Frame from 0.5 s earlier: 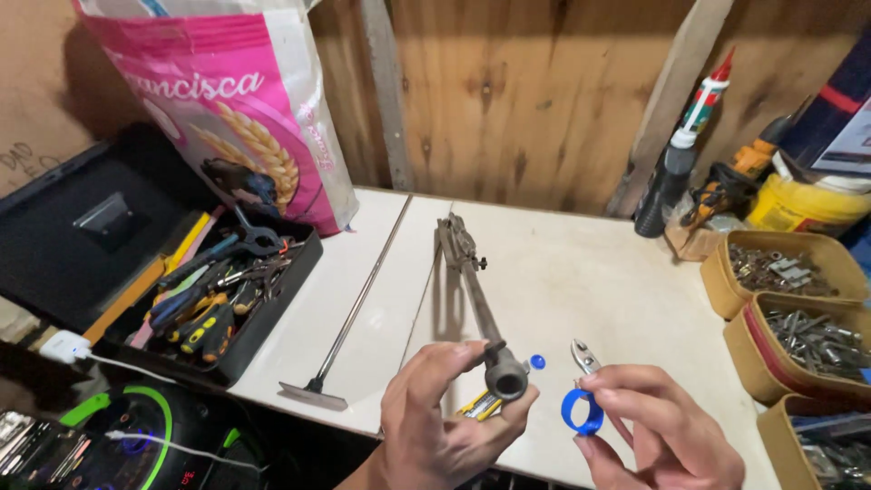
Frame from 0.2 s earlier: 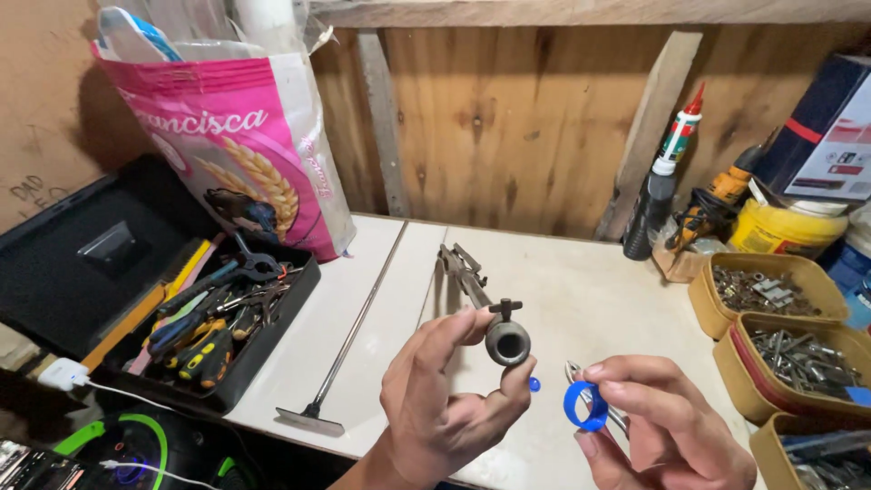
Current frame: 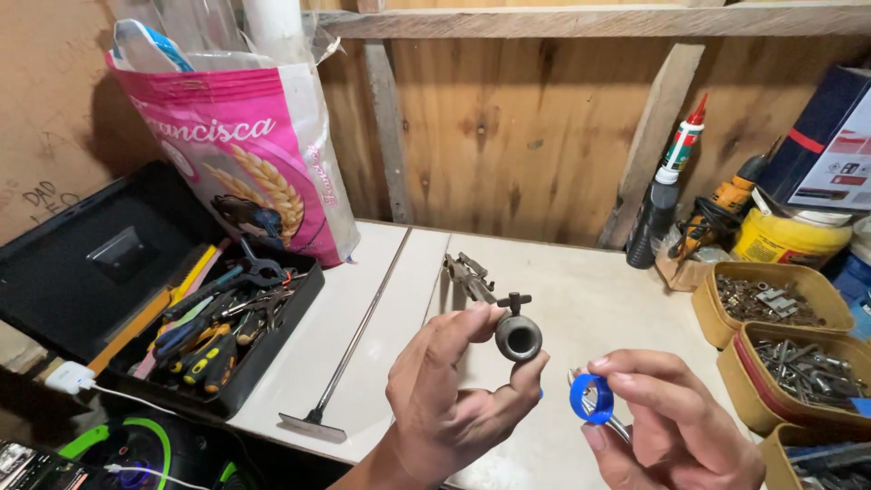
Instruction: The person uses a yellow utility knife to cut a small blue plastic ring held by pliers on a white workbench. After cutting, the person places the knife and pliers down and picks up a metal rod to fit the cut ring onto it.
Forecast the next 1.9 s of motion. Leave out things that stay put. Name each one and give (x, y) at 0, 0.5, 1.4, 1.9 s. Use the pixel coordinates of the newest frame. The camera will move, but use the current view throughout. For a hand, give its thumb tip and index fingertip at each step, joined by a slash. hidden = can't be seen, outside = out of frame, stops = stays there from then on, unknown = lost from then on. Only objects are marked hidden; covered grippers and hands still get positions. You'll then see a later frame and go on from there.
small blue plastic ring: (591, 399) (564, 364) (522, 365) (523, 366)
left hand: (537, 351)/(479, 313) (540, 354)/(511, 330) (520, 368)/(498, 351) (522, 377)/(493, 357)
right hand: (587, 425)/(616, 377) (567, 382)/(570, 368) (537, 385)/(532, 371) (531, 375)/(538, 352)

